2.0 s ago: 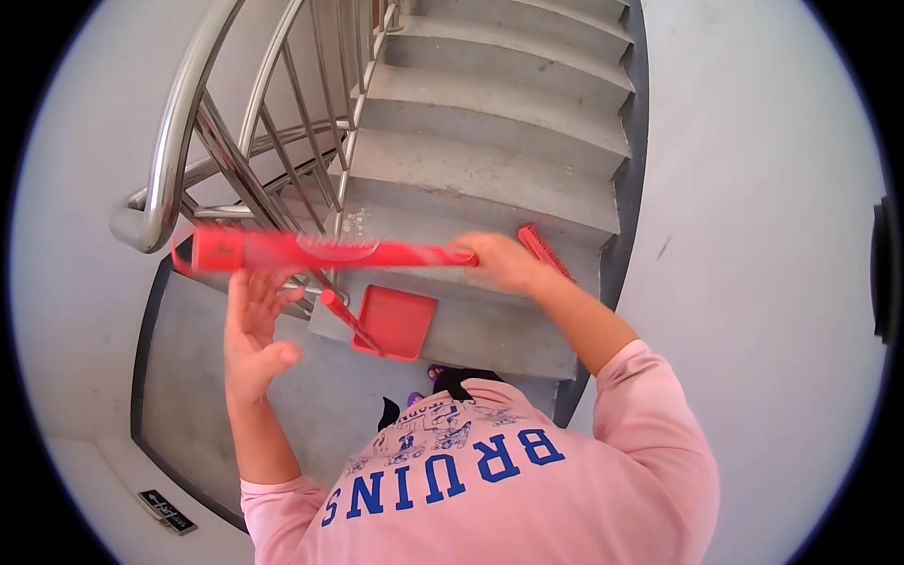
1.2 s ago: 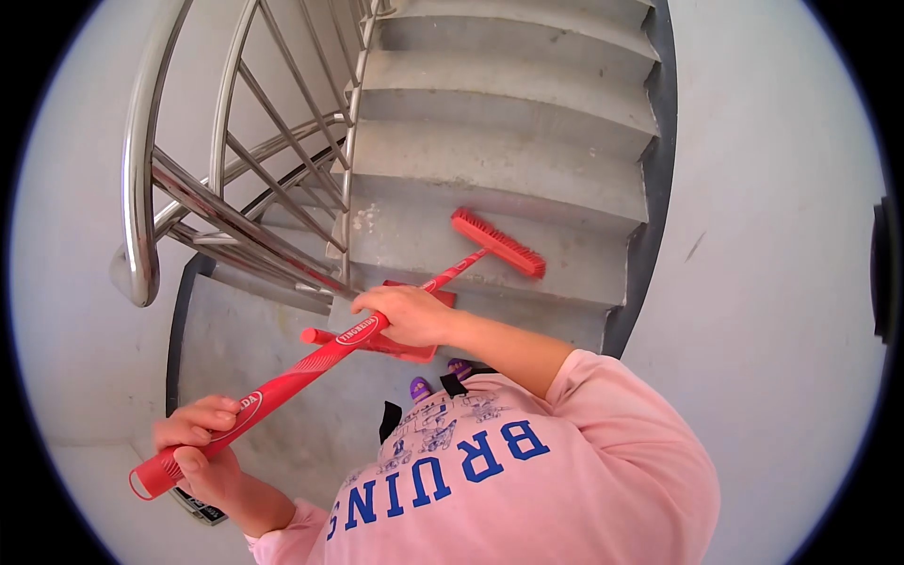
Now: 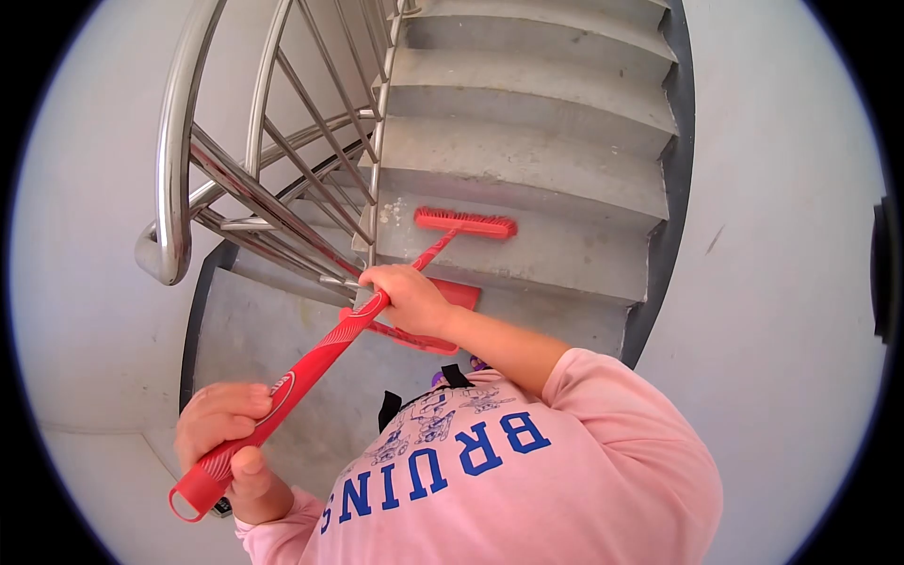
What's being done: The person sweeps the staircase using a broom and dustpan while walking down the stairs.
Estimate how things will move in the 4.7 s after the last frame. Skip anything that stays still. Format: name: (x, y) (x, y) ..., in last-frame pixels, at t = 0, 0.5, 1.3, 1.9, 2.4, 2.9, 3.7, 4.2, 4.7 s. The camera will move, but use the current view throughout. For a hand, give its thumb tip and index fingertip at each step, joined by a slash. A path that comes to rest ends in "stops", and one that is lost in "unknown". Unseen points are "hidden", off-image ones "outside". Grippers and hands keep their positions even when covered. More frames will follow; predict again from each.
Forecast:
red broom: (370, 307) (341, 357) (341, 269) (326, 330) (344, 276) (347, 295) (388, 457) (575, 394) (571, 375)
left hand: (260, 465)/(242, 425) (165, 560)/(154, 493) (219, 352)/(221, 348) (139, 498)/(132, 443) (185, 380)/(189, 372) (197, 400)/(203, 386) unknown
right hand: (376, 301)/(369, 285) (346, 354)/(340, 338) (344, 268)/(344, 259) (329, 329)/(325, 315) (350, 272)/(348, 258) (354, 288)/(355, 277) (372, 433)/(374, 417) (557, 374)/(563, 368) (553, 359)/(555, 355)

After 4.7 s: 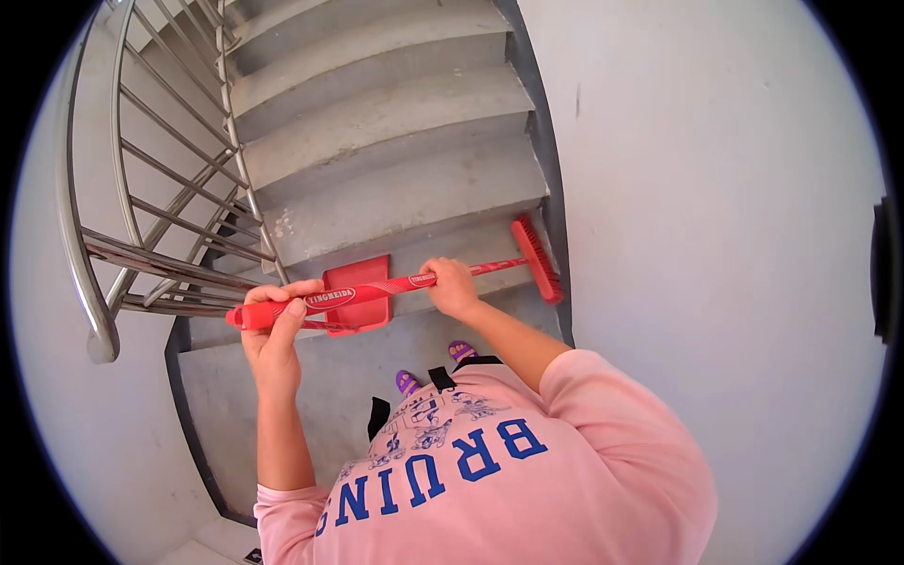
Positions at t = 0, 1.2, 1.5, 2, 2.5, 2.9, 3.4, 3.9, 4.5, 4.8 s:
red broom: (418, 281) (402, 312) (377, 324) (294, 364) (343, 277) (348, 280) (327, 270) (325, 284) (313, 320) (317, 330)
red long-handled dustpan: (359, 305) (359, 305) (359, 305) (359, 305) (359, 305) (334, 311) (306, 388) (332, 393) (349, 373) (347, 372)
left hand: (294, 305)/(283, 295) (288, 355)/(276, 337) (262, 374)/(253, 361) (189, 419)/(174, 407) (238, 328)/(211, 305) (242, 340)/(242, 343) (207, 478)/(205, 474) (269, 451)/(268, 449) (279, 427)/(276, 424) (276, 426)/(273, 423)
right hand: (426, 279)/(427, 274) (433, 296)/(432, 288) (408, 309)/(405, 302) (335, 345)/(331, 338) (328, 308)/(322, 293) (330, 316)/(319, 298) (321, 307)/(306, 286) (320, 318)/(306, 297) (307, 346)/(296, 329) (312, 351)/(302, 337)

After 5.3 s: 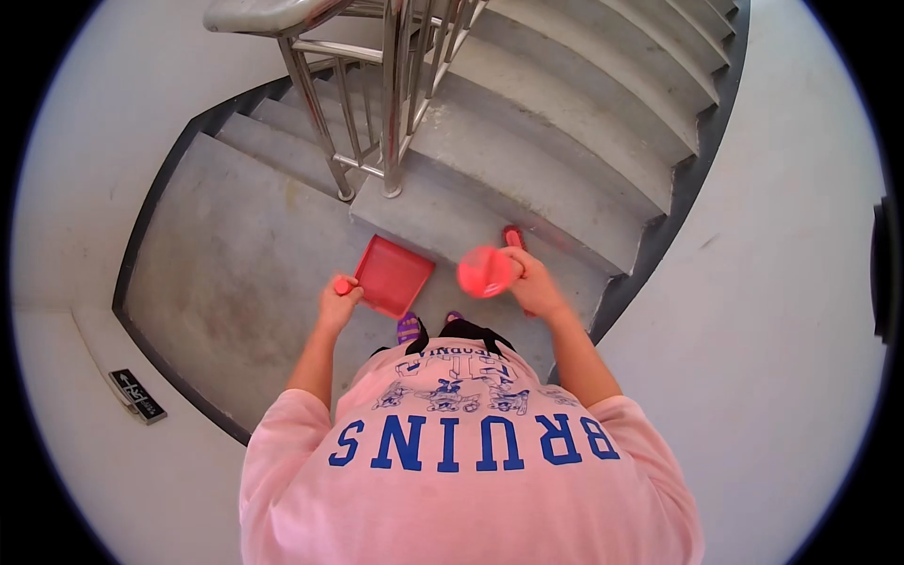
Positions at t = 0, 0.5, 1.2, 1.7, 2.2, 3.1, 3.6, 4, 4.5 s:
red broom: (500, 268) (444, 299) (497, 259) (518, 269) (449, 288) (393, 345) (408, 280) (399, 304) (393, 342)
left hand: (361, 290)/(355, 284) (416, 325)/(390, 258) (570, 334)/(508, 314) (464, 267)/(469, 261) (357, 340)/(366, 337) outside/(315, 522) (368, 374)/(365, 377) (353, 428)/(342, 426) outside/(320, 514)
right hand: (500, 277)/(498, 258) (452, 296)/(450, 287) (443, 282)/(443, 274) (497, 278)/(495, 266) (440, 291)/(435, 279) (377, 341)/(366, 331) (403, 273)/(398, 263) (389, 299)/(386, 291) (370, 341)/(366, 326)

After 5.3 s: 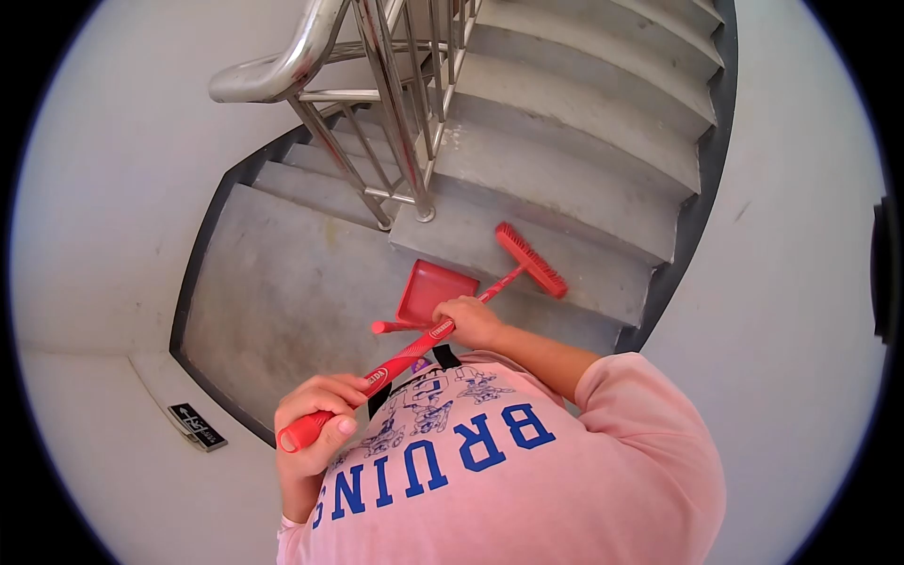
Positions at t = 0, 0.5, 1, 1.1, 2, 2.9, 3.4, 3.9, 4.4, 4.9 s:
red broom: (439, 332) (376, 383) (455, 447) (489, 444) (615, 474) (521, 533) (542, 553) (607, 486) (590, 518) outside
left hand: (356, 422)/(351, 418) (327, 519)/(303, 494) outside/(386, 548) outside/(450, 547) (588, 437)/(568, 433) (524, 507)/(515, 507) (545, 526)/(539, 525) (602, 460)/(598, 460) (580, 496)/(576, 496) (537, 547)/(532, 546)
right hand: (438, 328)/(440, 321) (388, 369)/(385, 360) (441, 423)/(437, 410) (471, 420)/(469, 408) (590, 518)/(606, 510) outside outside (601, 545)/(603, 540) outside outside

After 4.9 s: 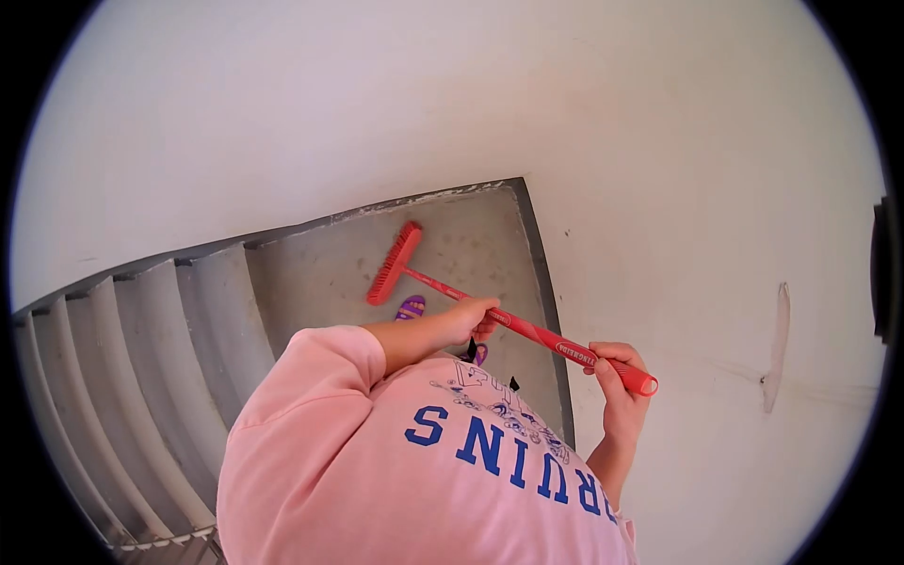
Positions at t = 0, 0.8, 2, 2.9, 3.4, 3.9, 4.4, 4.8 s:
red broom: (503, 318) (515, 365) (600, 446) (591, 371) (604, 429) (608, 476) (580, 469) (568, 510)
left hand: (497, 301)/(496, 314) (500, 337)/(494, 343) (585, 420)/(579, 425) (572, 352)/(570, 356) (587, 422)/(580, 425) (587, 467)/(582, 467) (563, 444)/(561, 444) (555, 487)/(552, 488)
right hand: (598, 363)/(600, 351) (572, 435)/(574, 422) (635, 505)/(636, 501) (626, 434)/(623, 425) (637, 491)/(632, 487) (633, 533)/(630, 530) (596, 524)/(594, 518) (576, 558)/(574, 554)

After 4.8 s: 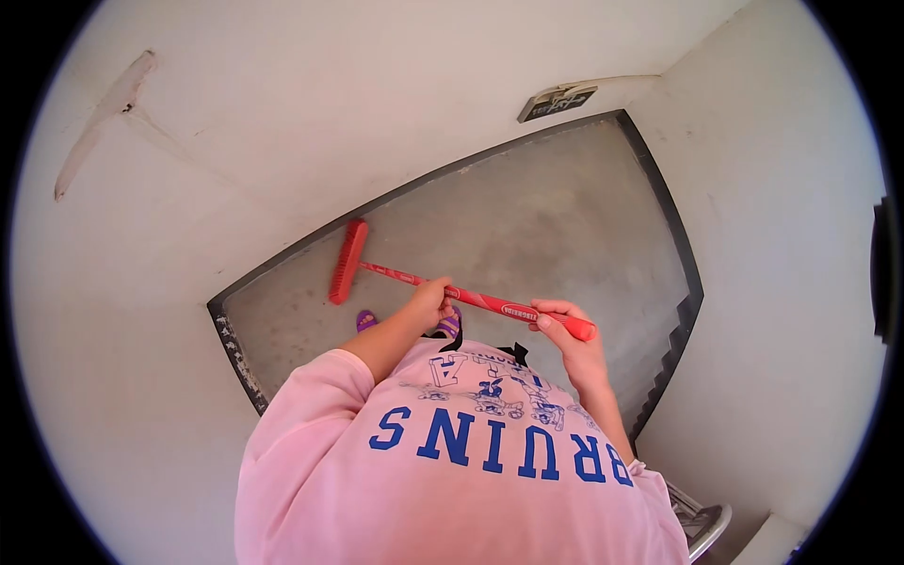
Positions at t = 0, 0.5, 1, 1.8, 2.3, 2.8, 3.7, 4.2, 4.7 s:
red broom: (458, 294) (522, 292) (423, 308) (526, 258) (642, 242) (618, 217) (621, 264) (691, 312) (627, 280)
left hand: (450, 277)/(448, 287) (521, 274)/(513, 284) (418, 292)/(415, 304) (498, 255)/(503, 264) (616, 239)/(614, 249) (592, 214)/(590, 224) (599, 260)/(592, 262) (669, 294)/(664, 294) (618, 274)/(612, 272)
right hand: (541, 318)/(540, 306) (599, 354)/(601, 341) (523, 319)/(518, 308) (614, 253)/(606, 244) (714, 253)/(712, 244) (704, 235)/(702, 227) (678, 313)/(678, 304) (714, 356)/(723, 346) (643, 412)/(640, 410)

